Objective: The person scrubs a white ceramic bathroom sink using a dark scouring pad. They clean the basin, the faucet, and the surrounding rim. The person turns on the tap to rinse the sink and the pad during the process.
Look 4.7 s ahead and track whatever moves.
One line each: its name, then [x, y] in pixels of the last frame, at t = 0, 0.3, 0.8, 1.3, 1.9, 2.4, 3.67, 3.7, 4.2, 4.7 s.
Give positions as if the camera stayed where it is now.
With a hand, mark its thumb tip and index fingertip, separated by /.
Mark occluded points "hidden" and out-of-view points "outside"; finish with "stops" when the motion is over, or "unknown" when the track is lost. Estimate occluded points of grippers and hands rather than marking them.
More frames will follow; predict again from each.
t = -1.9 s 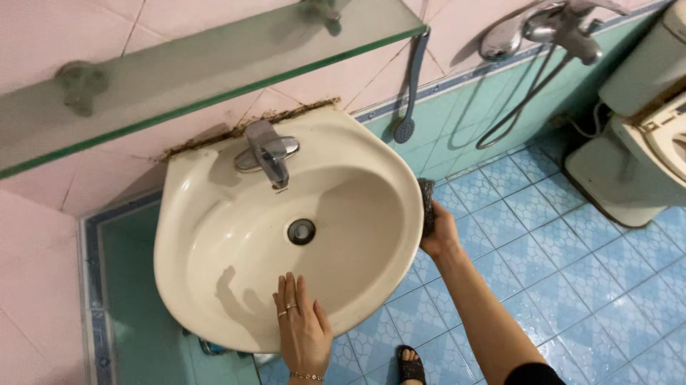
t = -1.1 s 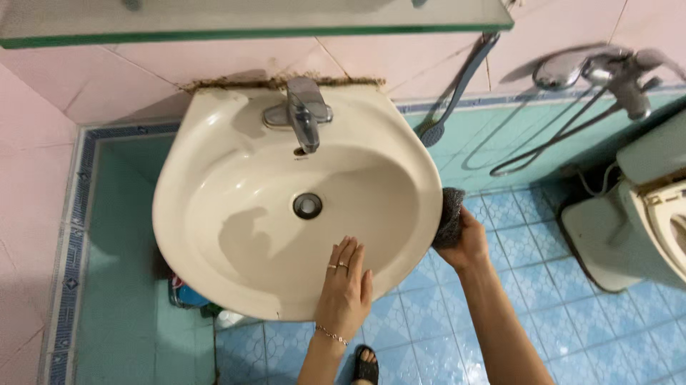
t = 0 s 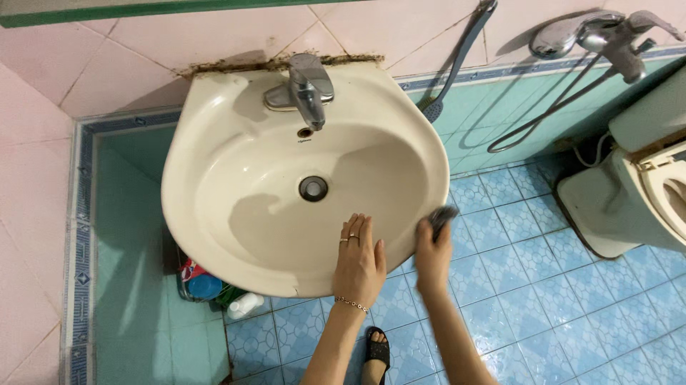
dark steel scouring pad: [441, 219] [431, 232] [440, 142] [418, 228] [407, 232] [373, 253] [284, 276] [281, 276] [219, 247] [188, 228]
left hand: [379, 241]/[366, 218] [379, 243]/[367, 219] [386, 240]/[378, 219] [388, 231]/[383, 211] [388, 250]/[397, 225] [361, 262]/[359, 238] [300, 278]/[278, 240] [297, 278]/[274, 240] [217, 248]/[199, 225] [188, 248]/[180, 228]
right hand: [424, 224]/[429, 216] [412, 234]/[431, 223] [435, 150]/[445, 137] [408, 241]/[429, 221] [404, 248]/[406, 223] [346, 280]/[346, 248] [290, 293]/[279, 249] [287, 294]/[276, 249] [224, 302]/[209, 254] [208, 285]/[202, 234]

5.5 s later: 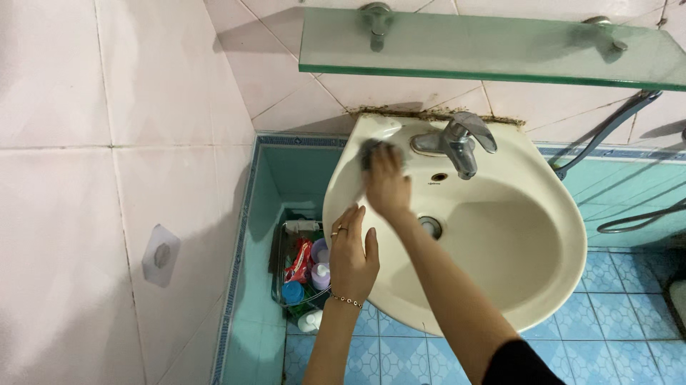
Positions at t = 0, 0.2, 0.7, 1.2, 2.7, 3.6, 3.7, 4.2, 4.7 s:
dark steel scouring pad: [377, 154] [346, 191] [392, 177] [385, 184] [425, 215] [386, 195] [428, 183] [506, 246] [506, 205]
left hand: [370, 230]/[361, 207] [375, 225]/[362, 199] [385, 228]/[372, 203] [393, 228]/[380, 204] [414, 233]/[402, 207] [401, 229]/[391, 202] [402, 238]/[392, 212] [413, 257]/[404, 232] [418, 261]/[406, 235]
right hand: [365, 177]/[376, 153] [342, 220]/[345, 189] [383, 197]/[390, 172] [376, 208]/[387, 180] [419, 238]/[423, 211] [388, 221]/[378, 201] [442, 213]/[424, 189] [509, 277]/[496, 252] [524, 232]/[505, 213]

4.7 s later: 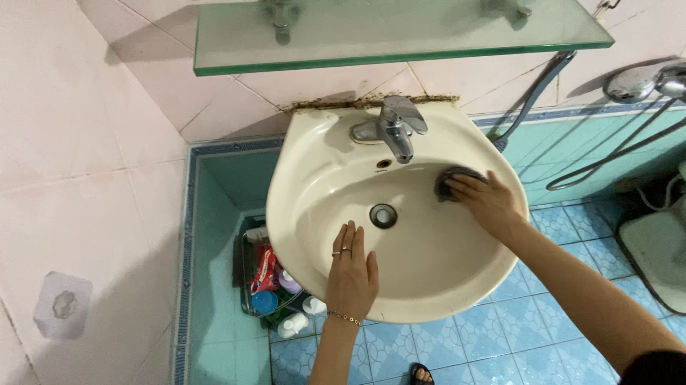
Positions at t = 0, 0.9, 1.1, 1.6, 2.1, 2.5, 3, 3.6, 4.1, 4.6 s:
dark steel scouring pad: [458, 183] [415, 200] [432, 234] [394, 209] [375, 246] [424, 215] [437, 189] [431, 159] [407, 187] [405, 188]
left hand: [372, 253]/[358, 229] [373, 250]/[357, 229] [374, 251]/[358, 229] [376, 253]/[359, 231] [380, 253]/[361, 229] [381, 254]/[363, 233] [378, 256]/[361, 233] [407, 141]/[401, 110] [408, 123]/[410, 97] [409, 116]/[409, 94]
right hand: [477, 207]/[458, 191] [416, 227]/[407, 200] [435, 260]/[422, 233] [400, 234]/[388, 210] [374, 277]/[365, 259] [430, 216]/[430, 212] [443, 185]/[445, 183] [442, 154]/[435, 156] [414, 181]/[402, 179] [415, 182]/[402, 181]

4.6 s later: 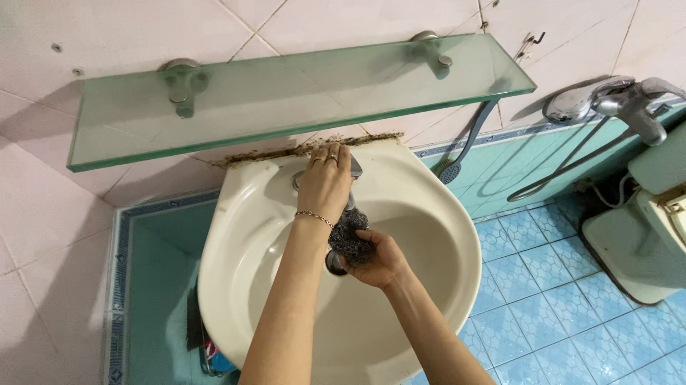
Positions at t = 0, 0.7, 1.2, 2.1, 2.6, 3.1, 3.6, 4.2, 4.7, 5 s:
dark steel scouring pad: [352, 238] [351, 171] [352, 178] [307, 179] [316, 186] [325, 187] [318, 185] [339, 189] [340, 189] [331, 186]
left hand: [344, 166]/[341, 143] [321, 219]/[305, 186] [326, 221]/[322, 191] [320, 176]/[303, 154] [318, 174]/[292, 168] [329, 173]/[309, 157] [314, 173]/[309, 154] [339, 185]/[311, 157] [335, 177]/[307, 156] [317, 174]/[298, 160]
right hand: [361, 232]/[348, 231] [353, 176]/[344, 154] [346, 192]/[356, 166] [365, 218]/[360, 187] [352, 210]/[364, 183] [353, 212]/[364, 184] [358, 210]/[366, 184] [366, 218]/[371, 192] [360, 219]/[348, 216] [383, 179]/[361, 179]

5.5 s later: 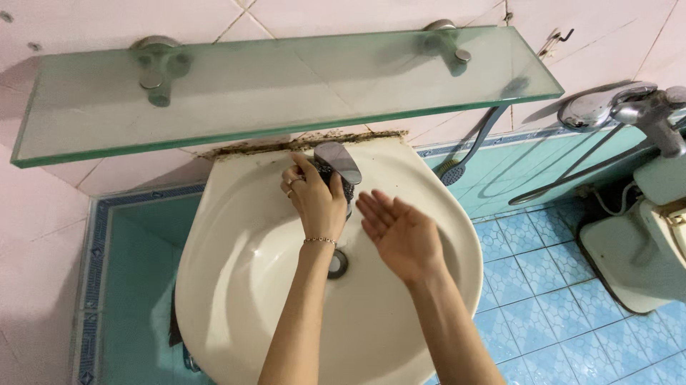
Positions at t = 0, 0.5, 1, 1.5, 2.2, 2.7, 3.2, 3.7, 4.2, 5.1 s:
dark steel scouring pad: [333, 181] [329, 174] [329, 186] [336, 181] hidden hidden hidden [322, 215] [360, 250] [353, 203]
left hand: [337, 177]/[295, 153] [331, 167]/[309, 130] [336, 177]/[293, 151] [349, 195]/[306, 164] [351, 194]/[318, 163] [343, 185]/[306, 159] [343, 183]/[304, 157] [327, 217]/[322, 212] [340, 225]/[319, 201] [340, 261]/[307, 234]
right hand: [399, 201]/[373, 192] [377, 242]/[358, 235] [372, 248]/[354, 240] [370, 257]/[354, 253] [372, 268]/[358, 266] [359, 225]/[343, 220] [366, 218]/[348, 212] [355, 227]/[338, 230] [360, 269]/[357, 245] [372, 205]/[364, 183]

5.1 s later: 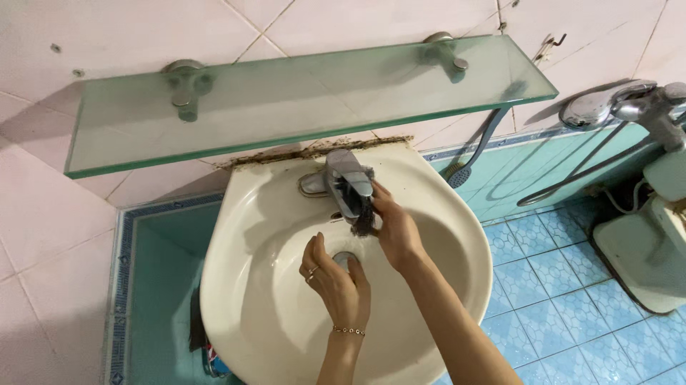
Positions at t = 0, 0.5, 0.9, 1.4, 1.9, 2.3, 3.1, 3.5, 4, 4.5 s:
dark steel scouring pad: [361, 203] [353, 196] [361, 176] [366, 175] [355, 205] [341, 186] [348, 196] [368, 187] [344, 188] [363, 168]
left hand: [351, 258]/[319, 233] [347, 244]/[317, 218] [342, 284]/[322, 259] [347, 292]/[335, 264] [344, 266]/[323, 230] [346, 206]/[327, 168] [337, 203]/[319, 160] [333, 204]/[311, 161] [335, 202]/[311, 160] [337, 195]/[314, 153]
right hand: [379, 204]/[371, 184] [350, 190]/[354, 174] [340, 177]/[347, 168] [343, 178]/[354, 164] [351, 212]/[348, 204] [338, 201]/[339, 180] [354, 207]/[353, 200] [368, 195]/[364, 179] [349, 192]/[353, 174] [351, 182]/[349, 168]

